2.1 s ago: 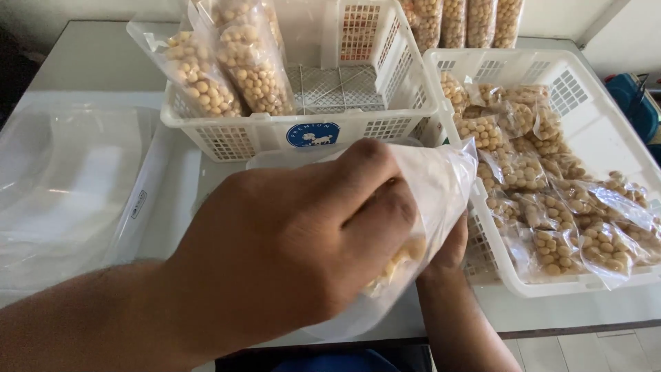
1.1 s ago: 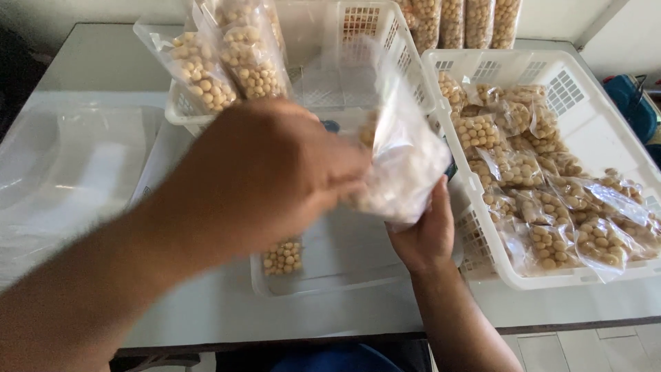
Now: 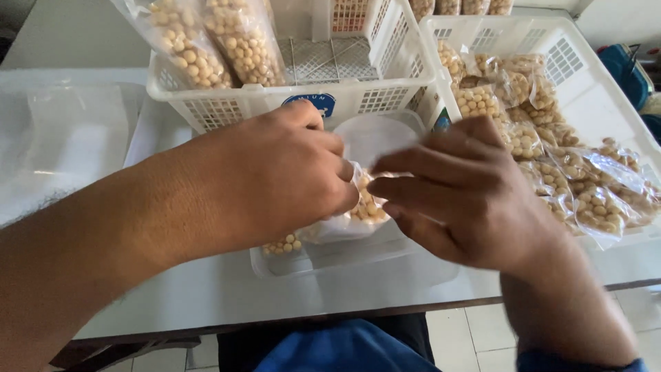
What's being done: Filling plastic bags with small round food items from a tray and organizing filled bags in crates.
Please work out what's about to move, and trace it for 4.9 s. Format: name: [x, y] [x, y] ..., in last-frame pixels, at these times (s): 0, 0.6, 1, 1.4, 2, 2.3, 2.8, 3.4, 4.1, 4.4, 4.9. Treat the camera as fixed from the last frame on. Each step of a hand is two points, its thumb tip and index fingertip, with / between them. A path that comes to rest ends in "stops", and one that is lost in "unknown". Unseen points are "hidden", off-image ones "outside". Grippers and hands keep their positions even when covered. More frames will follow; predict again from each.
large clear plastic bag: [362, 191] [352, 192] [351, 196] [349, 194] [352, 204] [345, 212] [345, 217] [358, 206] [363, 217] [358, 228] [337, 237]
small packet of round snacks: [367, 198] [365, 195] [364, 193] [358, 189] [368, 200] [368, 203] [368, 209] [369, 216] [370, 221] [365, 225] hidden
small packet of round snacks: [282, 243] [282, 243] [282, 243] [282, 243] [282, 243] [282, 243] [282, 243] [280, 228] [281, 244] [268, 231] [359, 188]
left hand: [296, 175]/[304, 208] [289, 169]/[285, 216] [290, 161]/[290, 205] [287, 159]/[289, 201] [301, 157]/[308, 194] [309, 159]/[308, 204] [310, 160]/[313, 203] [271, 239]/[294, 186] [280, 242]/[286, 217] [270, 222]/[283, 211] [333, 164]/[327, 121]
right hand: [378, 208]/[379, 201] [350, 266]/[366, 231] [380, 250]/[393, 230] [391, 222]/[391, 202] [378, 189]/[386, 206] [354, 219]/[390, 221] [359, 222]/[391, 218] [403, 259]/[387, 257] [404, 270]/[387, 262] [400, 266]/[382, 258] [391, 251]/[375, 218]

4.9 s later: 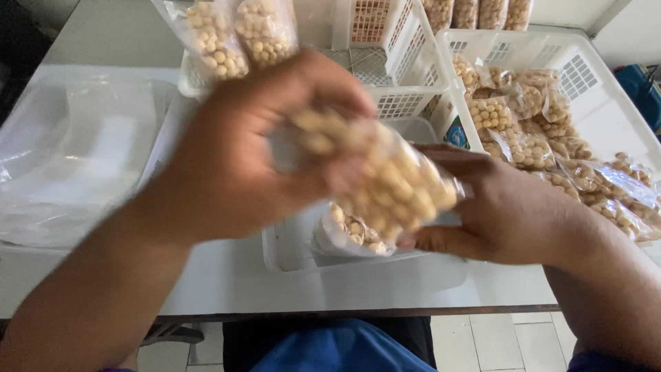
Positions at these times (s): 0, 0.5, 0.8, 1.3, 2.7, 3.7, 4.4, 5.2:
large clear plastic bag: [353, 229] [376, 226] [378, 216] [372, 221] [415, 226] [404, 240] [404, 232] [395, 218]
small packet of round snacks: [382, 176] [387, 192] [389, 180] [358, 159] [413, 210] [402, 233] [403, 232] [383, 206]
left hand: [357, 157]/[355, 116] [391, 186]/[394, 151] [368, 197]/[388, 143] [369, 172]/[346, 152] [405, 315]/[369, 236] [353, 250]/[379, 252] [336, 244]/[342, 261] [311, 225]/[319, 256]
right hand: [405, 244]/[391, 215] [414, 202]/[411, 152] [423, 161]/[433, 172] [393, 173]/[394, 179] [402, 188]/[396, 184] [407, 221]/[420, 236] [415, 207]/[409, 216] [441, 173]/[391, 187]

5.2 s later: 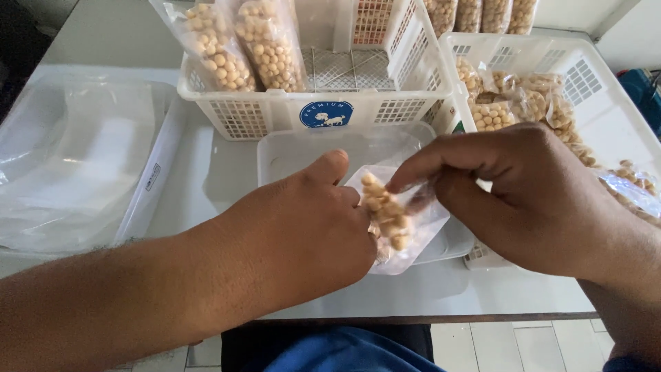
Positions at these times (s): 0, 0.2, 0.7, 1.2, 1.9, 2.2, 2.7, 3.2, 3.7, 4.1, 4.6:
large clear plastic bag: [398, 222] [386, 216] [399, 236] [374, 202] [352, 211] [353, 203] [364, 204] [369, 208] [362, 219] [357, 221] [358, 223]
small packet of round snacks: [386, 210] [380, 216] [394, 248] [374, 207] [355, 198] [364, 196] [376, 193] [378, 189] [373, 194] stops
left hand: [312, 228]/[320, 259] [317, 223]/[327, 253] [324, 214]/[332, 240] [316, 177]/[318, 212] [330, 170]/[320, 194] [329, 182]/[325, 197] [341, 204]/[324, 206] [337, 218]/[351, 206] [336, 216]/[336, 216] [336, 221]/[347, 210] [336, 212]/[334, 214]
right hand: [446, 177]/[394, 191] [417, 221]/[392, 208] [409, 293]/[386, 239] [397, 256]/[407, 209] [370, 200]/[352, 209] [364, 201]/[358, 199] [388, 232]/[384, 231] [397, 229]/[391, 215] [392, 232]/[391, 223] [388, 233]/[385, 222] [388, 236]/[385, 225]

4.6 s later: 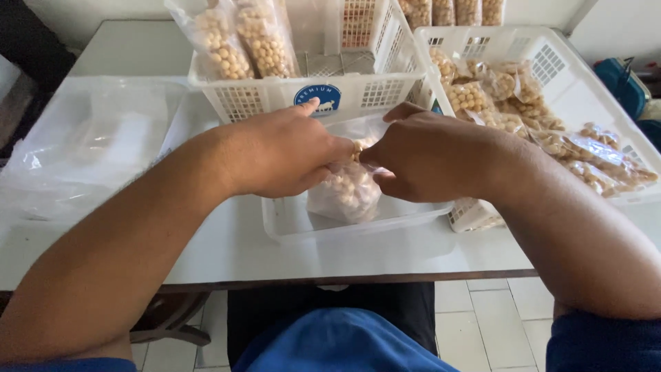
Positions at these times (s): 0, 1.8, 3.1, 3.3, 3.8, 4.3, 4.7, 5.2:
large clear plastic bag: [347, 181] [313, 6] [303, 23] [301, 23] [306, 27] stops
left hand: [326, 165]/[325, 170] [273, 141]/[268, 122] [278, 146]/[275, 126] [277, 146]/[275, 125] [275, 144]/[270, 125] stops
right hand: [372, 184]/[370, 179] outside [303, 42]/outside [310, 41]/outside [303, 32]/outside [398, 21]/outside [563, 105]/[572, 83] [546, 161]/[590, 115]

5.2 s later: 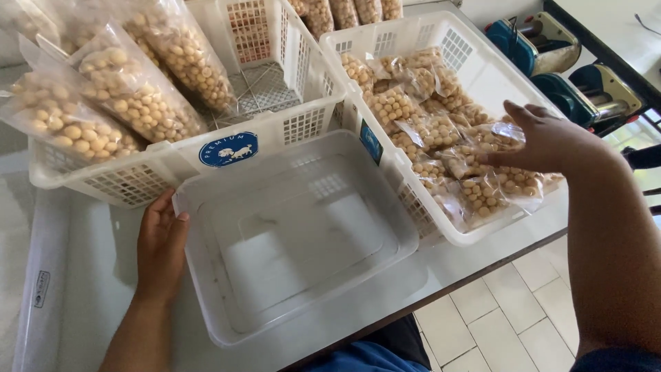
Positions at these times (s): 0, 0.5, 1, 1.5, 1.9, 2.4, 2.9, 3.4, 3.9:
small packet of round snacks: [491, 137] [485, 131] [480, 122] [447, 76] [255, 205] [210, 216] hidden hidden hidden
small packet of round snacks: hidden hidden [496, 123] [465, 69] [281, 184] [276, 205] [256, 214] [256, 193] [257, 194]
left hand: [186, 216]/[172, 190] [186, 217]/[174, 192] [187, 216]/[173, 190] [194, 213]/[161, 181] [243, 203]/[244, 196] [195, 193]/[197, 194] [231, 208]/[238, 211] [251, 221]/[265, 202] [249, 217]/[261, 192]
right hand: [483, 159]/[507, 102] [483, 152]/[485, 107] [497, 133]/[493, 120] [456, 101]/[451, 70] [285, 208]/[247, 179] [286, 196]/[256, 189] [290, 222]/[270, 218] [352, 127]/[335, 119] [519, 195]/[516, 133]

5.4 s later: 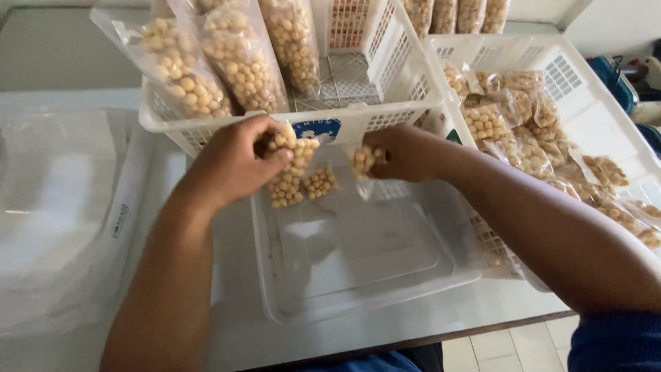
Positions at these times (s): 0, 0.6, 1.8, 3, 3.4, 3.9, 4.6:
small packet of round snacks: [292, 148] [325, 153] [319, 173] [312, 175] stops
small packet of round snacks: [366, 163] [350, 168] [379, 183] stops
small packet of round snacks: hidden hidden [565, 178] [551, 171] [538, 121] [408, 166] [406, 166]
left hand: [288, 159]/[281, 142] [328, 166]/[326, 153] [319, 203]/[331, 183] [299, 179]/[310, 158] [302, 182]/[310, 159] [301, 183]/[313, 164] [308, 189]/[315, 167]
right hand: [370, 175]/[365, 157] [345, 180]/[337, 155] [552, 148]/[543, 128] [571, 164]/[574, 156] [558, 137]/[557, 112] [429, 152]/[412, 150] [507, 139]/[493, 126]

